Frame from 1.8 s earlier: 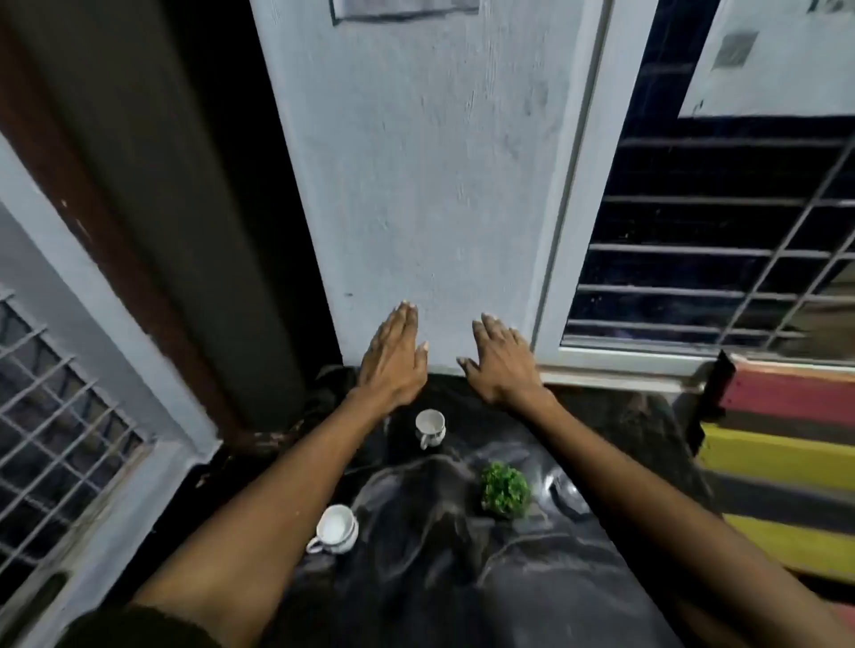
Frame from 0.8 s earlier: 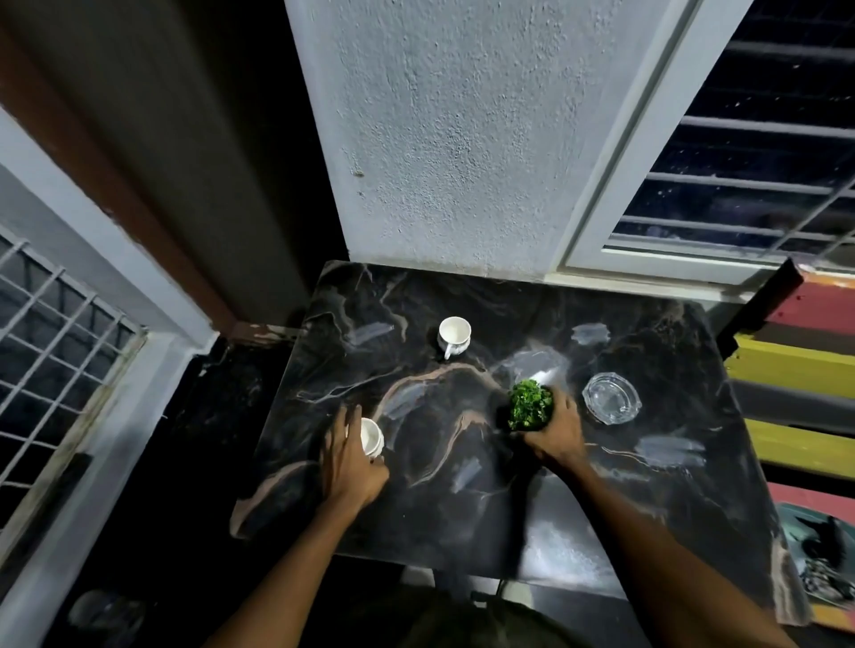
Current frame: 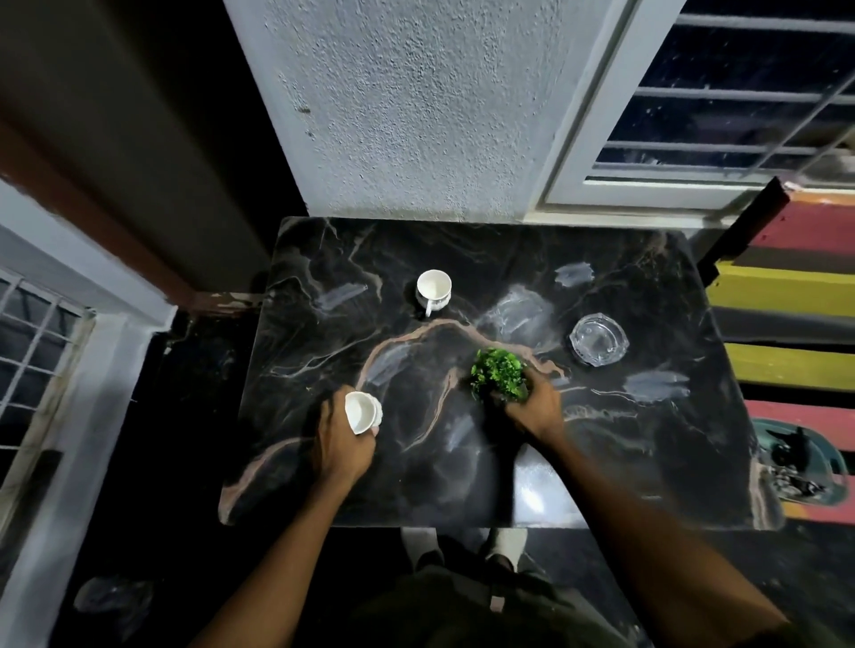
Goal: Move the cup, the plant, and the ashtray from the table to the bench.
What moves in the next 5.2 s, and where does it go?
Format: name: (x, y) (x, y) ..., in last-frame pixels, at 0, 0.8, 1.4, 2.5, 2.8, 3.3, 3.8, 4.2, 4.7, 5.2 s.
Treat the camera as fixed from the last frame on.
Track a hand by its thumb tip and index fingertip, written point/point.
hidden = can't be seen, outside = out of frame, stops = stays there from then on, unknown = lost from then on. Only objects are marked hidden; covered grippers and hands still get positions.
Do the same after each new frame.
white cup: (363, 413) (713, 467) (824, 395) (699, 348) (697, 351) (705, 348) stops
small green potted plant: (498, 375) (733, 431) outside (742, 350) stops
left hand: (376, 431)/(358, 394) (729, 491)/(701, 444) (842, 415)/(808, 381) (704, 365)/(691, 338) (699, 365)/(691, 337) (728, 371)/(718, 334) (790, 348)/(755, 333) (601, 383)/(598, 350) (454, 335)/(428, 312) (442, 311)/(442, 323)
right hand: (496, 401)/(513, 373) (733, 477)/(745, 446) outside (741, 366)/(748, 346) (746, 374)/(749, 352) (777, 384)/(792, 370) (801, 347)/(792, 331) (653, 368)/(649, 339) (575, 357)/(611, 311) (578, 353)/(607, 319)

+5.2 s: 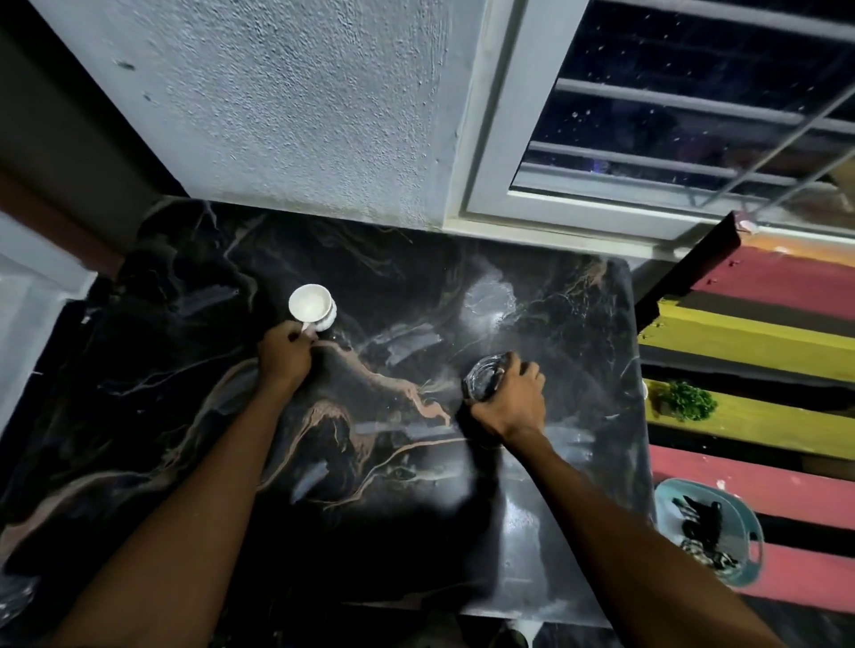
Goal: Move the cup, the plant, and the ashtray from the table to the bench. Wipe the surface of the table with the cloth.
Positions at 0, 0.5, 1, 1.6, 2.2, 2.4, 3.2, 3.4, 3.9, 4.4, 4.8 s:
white cup: (313, 307) (497, 415) (729, 427) (770, 418) (732, 405) stops
clear glass ashtray: (488, 378) (562, 410) (775, 446) (793, 427) (758, 419) stops
white spray bottle with black nozzle: (689, 518) (689, 518) (689, 518) (689, 518) (689, 518) (689, 518) (689, 518) (689, 518) (689, 518) (689, 518) (704, 528)
black and white checked cloth: (711, 554) (711, 554) (711, 554) (711, 554) (711, 554) (711, 554) (711, 554) (711, 554) (711, 554) (696, 525) (706, 525)
left hand: (313, 332)/(313, 346) (490, 446)/(495, 444) (717, 461)/(714, 479) (761, 439)/(760, 447) (737, 423)/(723, 421) (734, 426)/(719, 423) (732, 451)/(715, 432) (741, 452)/(739, 441) (711, 521)/(710, 488) (701, 560)/(691, 496) (726, 542)/(703, 502)
right hand: (464, 401)/(510, 361) (541, 438)/(583, 382) (766, 475)/(806, 427) (796, 445)/(810, 414) (761, 439)/(773, 403) (758, 441)/(767, 402) (756, 444)/(776, 407) (797, 462)/(795, 441) (778, 555)/(761, 549) (695, 552)/(699, 534) (707, 540)/(709, 534)

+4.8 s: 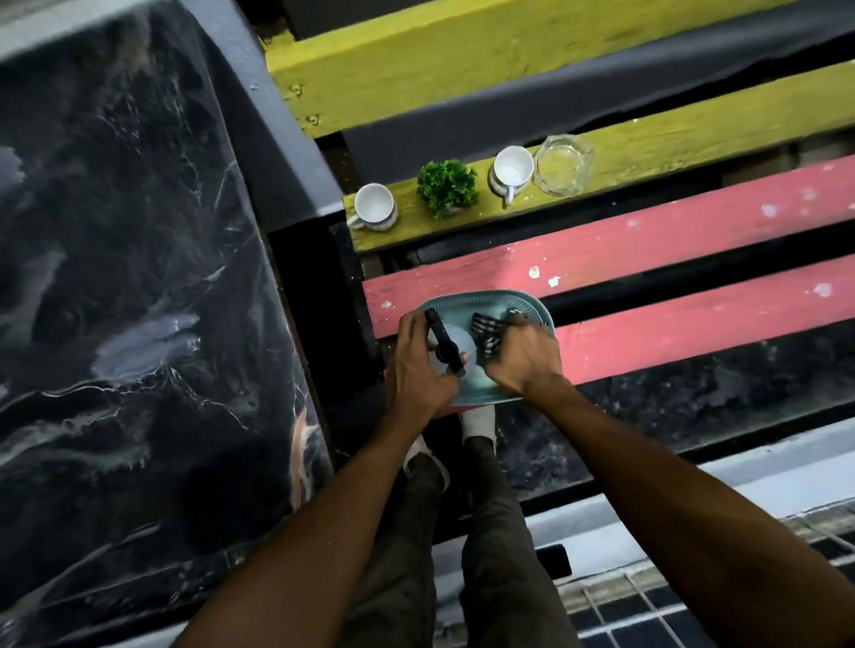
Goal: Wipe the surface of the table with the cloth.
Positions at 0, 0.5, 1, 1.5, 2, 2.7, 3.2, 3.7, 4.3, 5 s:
white spray bottle with black nozzle: (450, 349) (427, 375) (199, 562) outside outside outside outside outside outside outside
black and white checked cloth: (493, 334) (515, 366) (352, 423) (116, 577) (230, 519) (182, 269) (169, 260) (179, 368) (221, 451) (247, 441)
left hand: (471, 357)/(439, 319) (437, 360)/(405, 323) (56, 592)/(26, 545) outside outside (57, 569)/(71, 602) (1, 597)/(30, 603) (7, 592)/(30, 604) outside/(27, 616) (22, 593)/(46, 604)
right hand: (485, 354)/(500, 343) (535, 355)/(520, 352) (299, 443)/(294, 391) (53, 559)/(2, 625) (181, 504)/(168, 507) (97, 311)/(155, 295) (104, 328)/(137, 259) (167, 435)/(153, 379) (229, 517)/(195, 471) (256, 512)/(231, 458)

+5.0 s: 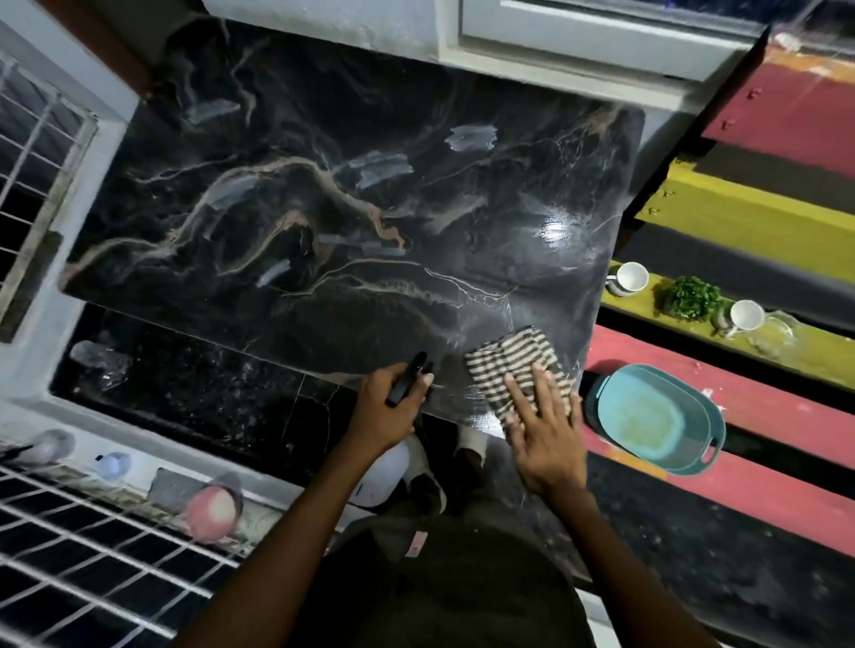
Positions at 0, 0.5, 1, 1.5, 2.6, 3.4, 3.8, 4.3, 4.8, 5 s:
white spray bottle with black nozzle: (385, 454) (405, 417) (413, 384) (368, 332) (319, 344) (378, 273) (450, 213) (441, 210) (441, 234) (438, 241)
black and white checked cloth: (518, 374) (527, 308) (531, 269) (477, 267) (415, 129) (481, 154) (537, 205) (531, 123) (598, 120) (473, 181)
left hand: (427, 374)/(424, 388) (450, 338)/(440, 355) (455, 304)/(445, 326) (411, 257)/(403, 279) (332, 268)/(335, 284) (404, 199)/(400, 223) (501, 157)/(482, 165) (486, 131)/(474, 162) (485, 163)/(478, 186) (479, 173)/(473, 196)
right hand: (513, 419)/(517, 378) (496, 364)/(492, 315) (501, 286)/(517, 249) (441, 282)/(441, 259) (393, 150)/(395, 121) (463, 181)/(461, 150) (521, 230)/(521, 198) (500, 142)/(516, 111) (564, 131)/(584, 103) (451, 221)/(447, 189)

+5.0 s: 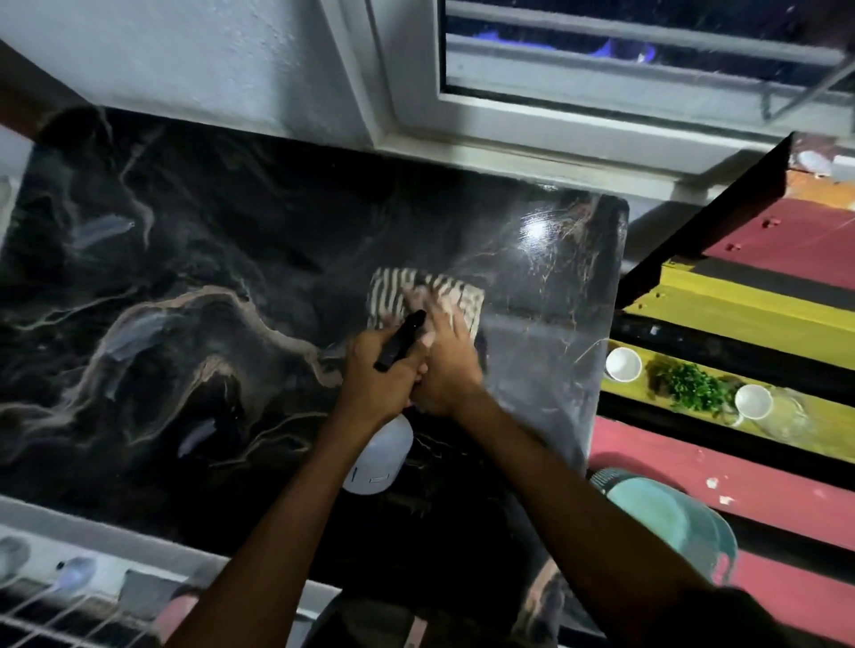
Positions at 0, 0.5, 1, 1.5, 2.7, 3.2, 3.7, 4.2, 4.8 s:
white spray bottle with black nozzle: (381, 433) (346, 512) (301, 569) (250, 617) outside (147, 638) outside outside (15, 641)
black and white checked cloth: (426, 305) (406, 265) (399, 250) (325, 467) (274, 342) (281, 336) (221, 453) (204, 506) (137, 487)
left hand: (426, 332)/(422, 358) (365, 400)/(368, 428) (311, 449)/(319, 475) (258, 491)/(264, 516) (159, 527)/(167, 542) (153, 521)/(170, 539) (156, 554)/(163, 584) (108, 545)/(112, 571) (35, 523)/(45, 536)
right hand: (404, 359)/(396, 315) (384, 303)/(374, 261) (391, 285)/(370, 251) (338, 502)/(302, 476) (268, 372)/(278, 331) (267, 346)/(289, 312) (210, 467)/(209, 438) (191, 541)/(185, 511) (121, 518)/(124, 485)

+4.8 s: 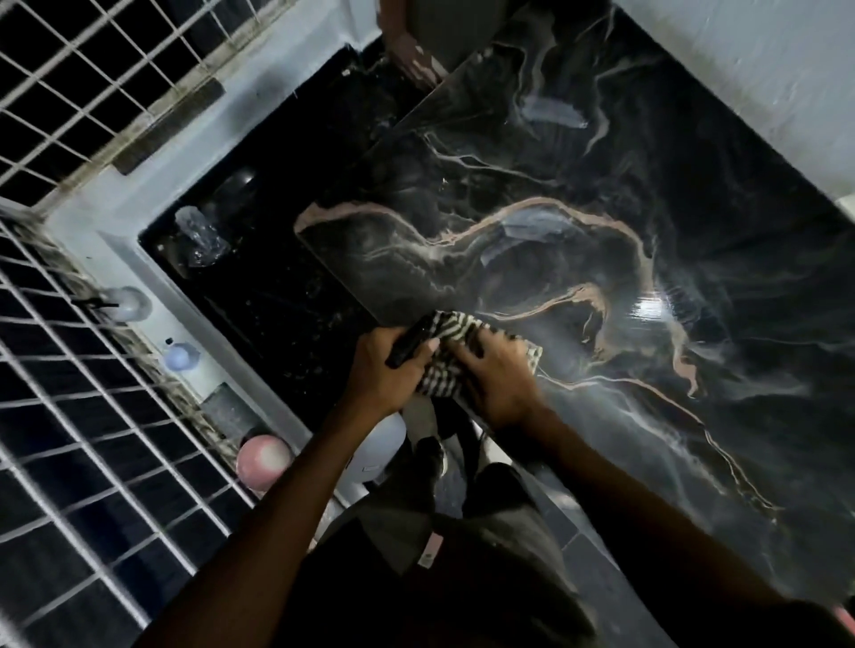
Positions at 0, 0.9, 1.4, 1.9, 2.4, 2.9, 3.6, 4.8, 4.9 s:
white spray bottle with black nozzle: (377, 428) (372, 372) (370, 347) (320, 285) (269, 260) (261, 250) (310, 218) (438, 138) (435, 131)
black and white checked cloth: (474, 354) (581, 184) (581, 190) (465, 231) (520, 121) (419, 156) (544, 157) (644, 125) (564, 90)
left hand: (433, 339)/(428, 354) (412, 287)/(409, 302) (428, 261)/(420, 279) (373, 205)/(368, 216) (338, 198)/(333, 212) (327, 189)/(321, 204) (386, 165)/(374, 186) (526, 96)/(512, 114) (518, 87)/(505, 103)
right hand: (454, 372)/(452, 344) (554, 175)/(576, 157) (567, 191)/(574, 173) (436, 248)/(444, 220) (504, 126)/(521, 90) (405, 174)/(398, 145) (528, 163)/(538, 138) (628, 104)/(658, 87) (544, 80)/(564, 59)

